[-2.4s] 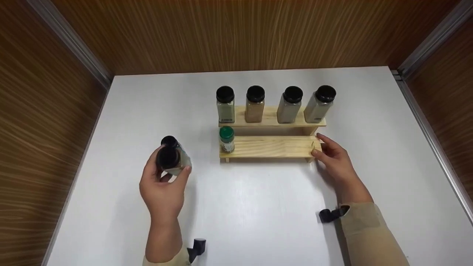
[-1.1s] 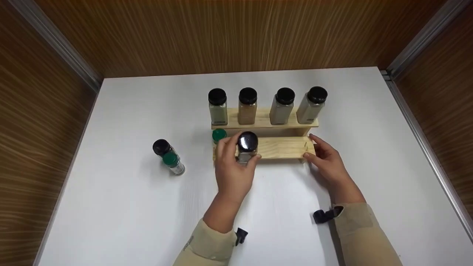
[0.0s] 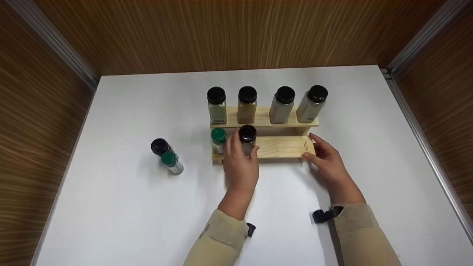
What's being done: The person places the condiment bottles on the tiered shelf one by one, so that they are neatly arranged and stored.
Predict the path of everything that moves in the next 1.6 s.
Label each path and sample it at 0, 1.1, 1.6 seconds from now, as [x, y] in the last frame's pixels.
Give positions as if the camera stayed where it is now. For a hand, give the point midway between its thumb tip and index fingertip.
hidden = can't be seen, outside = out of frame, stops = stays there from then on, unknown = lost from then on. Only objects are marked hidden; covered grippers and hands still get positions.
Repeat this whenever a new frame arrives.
left hand: [252, 135] [218, 144] [171, 147]

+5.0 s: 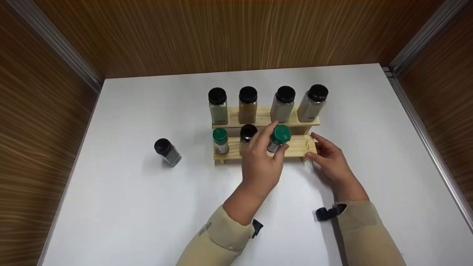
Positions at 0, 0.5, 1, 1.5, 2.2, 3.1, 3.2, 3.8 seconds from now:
small green-capped spice bottle: [278, 140] [287, 143] [282, 138] stops
black-capped jar of dark spice: [168, 152] [168, 152] [168, 152] [168, 152] [168, 152] [170, 148] [174, 146] [180, 144]
left hand: [286, 132] [293, 135] [286, 132] [299, 138] [179, 129] [175, 139] [180, 138] [186, 135]

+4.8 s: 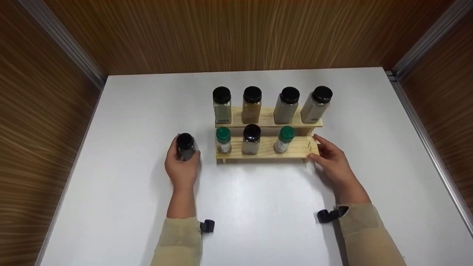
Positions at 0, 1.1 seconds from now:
black-capped jar of dark spice: [186, 146] [228, 134]
left hand: [193, 141] [235, 127]

